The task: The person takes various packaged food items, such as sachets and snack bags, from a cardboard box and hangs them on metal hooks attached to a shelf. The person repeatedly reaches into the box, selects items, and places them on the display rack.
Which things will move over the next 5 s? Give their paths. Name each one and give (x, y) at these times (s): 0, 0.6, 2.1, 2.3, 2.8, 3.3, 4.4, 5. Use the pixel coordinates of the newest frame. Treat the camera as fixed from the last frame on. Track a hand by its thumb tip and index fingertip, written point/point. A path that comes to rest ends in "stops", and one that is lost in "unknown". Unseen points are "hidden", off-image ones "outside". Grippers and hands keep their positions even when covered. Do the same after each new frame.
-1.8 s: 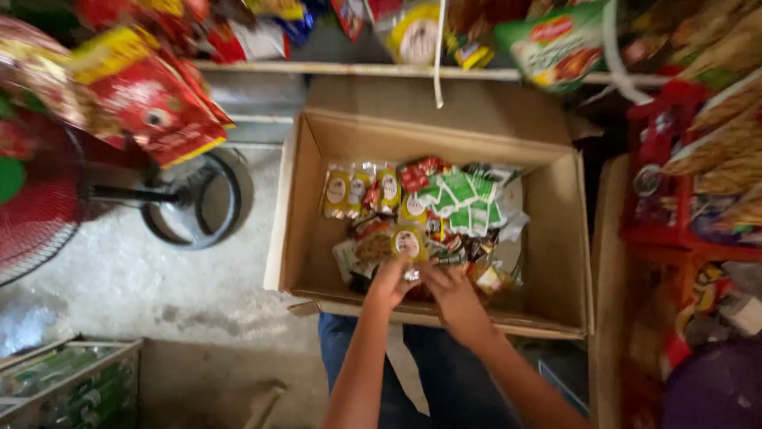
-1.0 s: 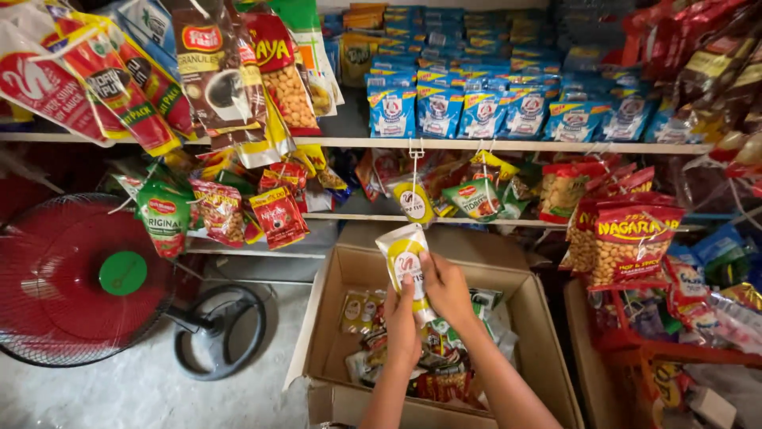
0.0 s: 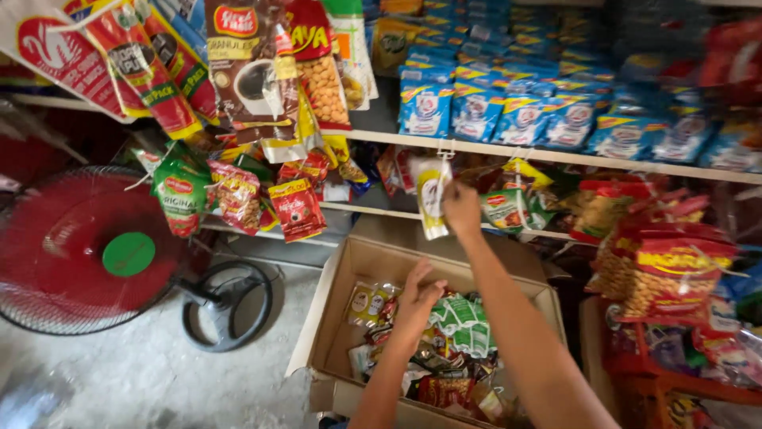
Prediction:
yellow Patis sachet: (427, 330) (427, 330) (425, 272) (424, 265) (426, 263) (424, 263) (446, 200) (446, 200)
left hand: (438, 289)/(428, 263) (413, 332)/(414, 328) (424, 273)/(422, 272) (424, 268)/(421, 260) (428, 263)/(424, 254) (425, 258)/(420, 248) (435, 250)/(417, 238) (443, 380)/(433, 365)
right hand: (447, 182)/(447, 192) (439, 346)/(438, 331) (444, 275)/(442, 263) (442, 268)/(437, 263) (443, 263)/(440, 258) (450, 251)/(446, 218) (458, 295)/(453, 270) (448, 372)/(442, 349)

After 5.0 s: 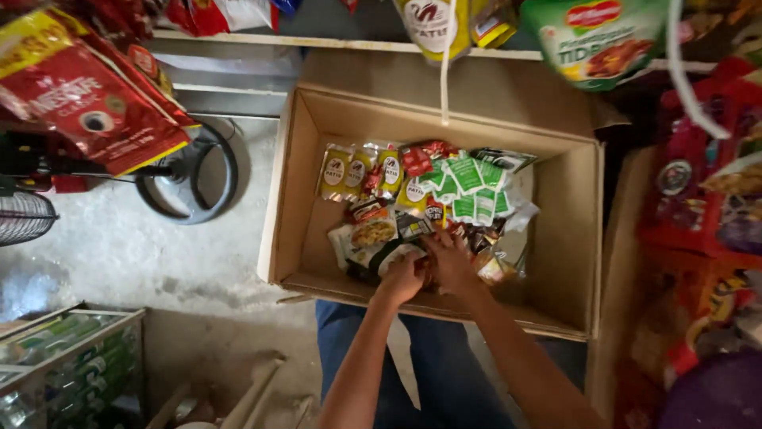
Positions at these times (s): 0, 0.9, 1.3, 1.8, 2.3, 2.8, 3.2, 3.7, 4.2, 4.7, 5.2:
yellow Patis sachet: (414, 193) (409, 265) (373, 269) (395, 276) (390, 250) (414, 134) (404, 69) stops
yellow Patis sachet: (389, 172) (389, 172) (389, 172) (389, 172) (389, 172) (389, 172) (389, 172) (389, 172) (389, 172) (389, 172) (365, 237)
left hand: (424, 270)/(413, 252) (393, 265)/(418, 281) (367, 258)/(389, 251) (350, 266)/(393, 242) (343, 248)/(396, 230) (379, 232)/(387, 177) (381, 256)/(391, 216) (382, 267)/(392, 255) (374, 276)/(374, 268) (373, 276)/(370, 252) (343, 238)/(357, 245)
right hand: (429, 263)/(423, 237) (433, 302)/(424, 268) (410, 348)/(405, 321) (405, 294)/(406, 267) (399, 283)/(413, 260) (432, 124)/(442, 138) (431, 183)/(439, 166) (441, 276)/(436, 273) (418, 262)/(409, 251) (387, 225)/(385, 215) (378, 288)/(362, 253)

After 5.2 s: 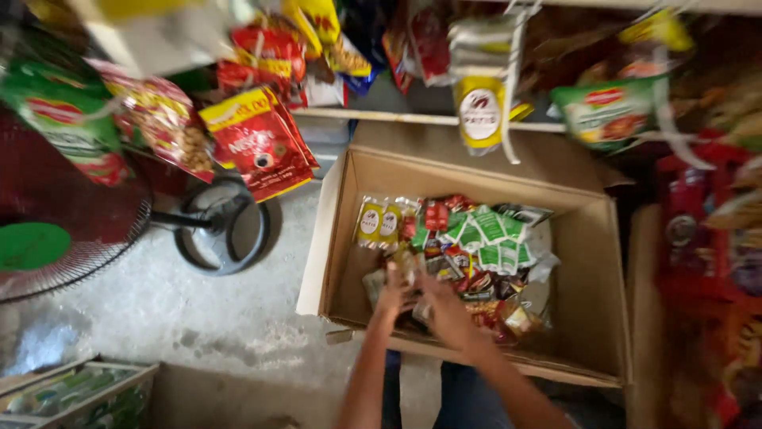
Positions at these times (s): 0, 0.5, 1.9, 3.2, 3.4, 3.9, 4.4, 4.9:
yellow Patis sachet: (406, 269) (438, 250) (472, 225) (495, 151) stops
yellow Patis sachet: (389, 224) (389, 224) (389, 224) (389, 224) (389, 224) (389, 224) (402, 294) (460, 258)
left hand: (395, 266)/(404, 275) (450, 281)/(450, 266) (475, 248)/(500, 231) (401, 288)/(401, 280) (405, 285)/(400, 273) (395, 280)/(387, 272) (392, 294)/(410, 294) (451, 290)/(470, 275)
right hand: (432, 311)/(418, 277) (469, 310)/(481, 283) (501, 262)/(490, 246) (422, 299)/(419, 288) (401, 277)/(393, 263) (392, 271)/(395, 236) (427, 359)/(410, 328) (486, 318)/(480, 292)

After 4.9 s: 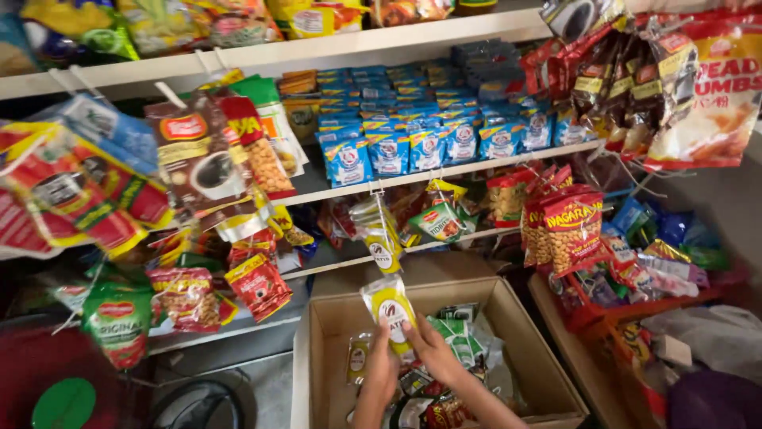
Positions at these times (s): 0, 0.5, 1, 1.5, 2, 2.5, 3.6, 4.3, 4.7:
yellow Patis sachet: (392, 316) (391, 293) (390, 290) (389, 286) (382, 254) stops
yellow Patis sachet: (358, 359) (358, 359) (358, 359) (358, 359) (358, 359) (358, 359) (358, 359) (374, 405) (406, 339)
left hand: (385, 324)/(397, 316) (383, 302)/(392, 295) (382, 299)/(392, 290) (385, 293)/(394, 290) (377, 256)/(386, 252) (380, 303)/(373, 299) (356, 387)/(353, 385) (356, 381)/(373, 375) (408, 335)/(413, 326)
right hand: (407, 327)/(403, 319) (406, 295)/(407, 299) (403, 290)/(405, 300) (404, 282)/(396, 245) (405, 281)/(396, 243) (411, 326)/(403, 299) (366, 375)/(362, 366) (389, 412)/(377, 395) (415, 363)/(422, 343)

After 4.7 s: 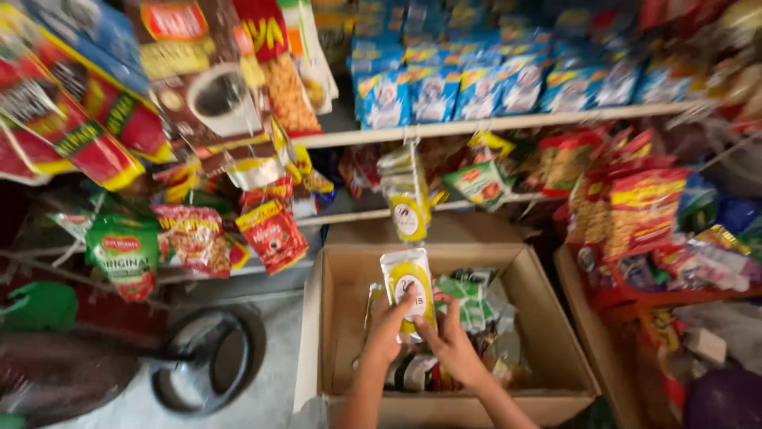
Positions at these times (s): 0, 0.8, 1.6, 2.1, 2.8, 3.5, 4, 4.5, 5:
yellow Patis sachet: (408, 293) (411, 263) (413, 256) (403, 209) (410, 209) stops
yellow Patis sachet: (364, 286) (364, 286) (364, 286) (364, 286) (364, 286) (364, 286) (373, 305) (386, 319) (427, 259)
left hand: (414, 293)/(420, 283) (418, 258)/(425, 248) (419, 250)/(424, 239) (403, 255)/(385, 235) (386, 336)/(385, 327) (395, 348)/(385, 331) (389, 331)/(383, 322) (391, 309)/(401, 297) (433, 259)/(440, 257)
right hand: (418, 322)/(428, 302) (428, 288)/(438, 269) (428, 280)/(437, 265) (412, 224)/(422, 213) (392, 333)/(386, 327) (366, 316)/(367, 302) (383, 324)/(377, 305) (420, 347)/(411, 333) (432, 296)/(447, 268)

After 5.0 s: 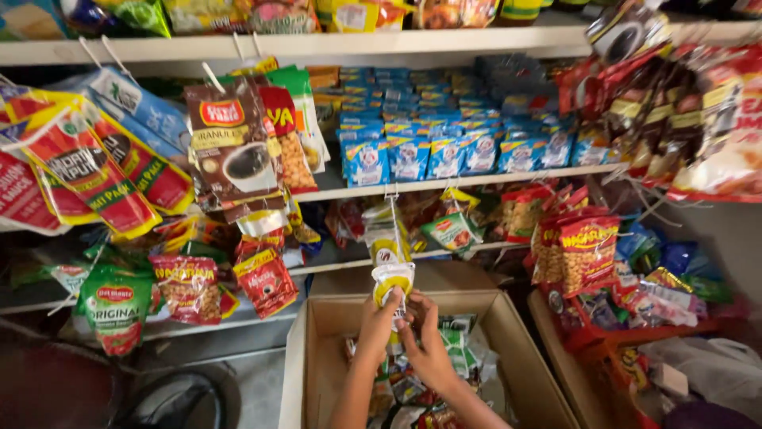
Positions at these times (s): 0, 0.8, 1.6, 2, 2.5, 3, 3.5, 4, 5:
yellow Patis sachet: (393, 290) (383, 272) (384, 220) (384, 218) (392, 232) (363, 244) (370, 259) stops
red Nagaraya snack bag: (437, 404) (437, 404) (437, 404) (437, 404) (437, 404) (437, 404) (437, 404) (437, 404) (436, 363)
left hand: (398, 289)/(406, 288) (386, 264)/(396, 262) (426, 253)/(403, 218) (406, 244)/(397, 218) (409, 247)/(375, 228) (377, 255)/(351, 235) (380, 303)/(360, 285) (429, 410)/(425, 399) (424, 395)/(396, 381)
right hand: (398, 322)/(410, 296) (401, 299)/(404, 271) (405, 206)/(400, 204) (407, 241)/(395, 233) (416, 220)/(407, 218) (376, 228)/(370, 229) (387, 276)/(381, 250) (457, 399)/(458, 402) (470, 385)/(461, 371)

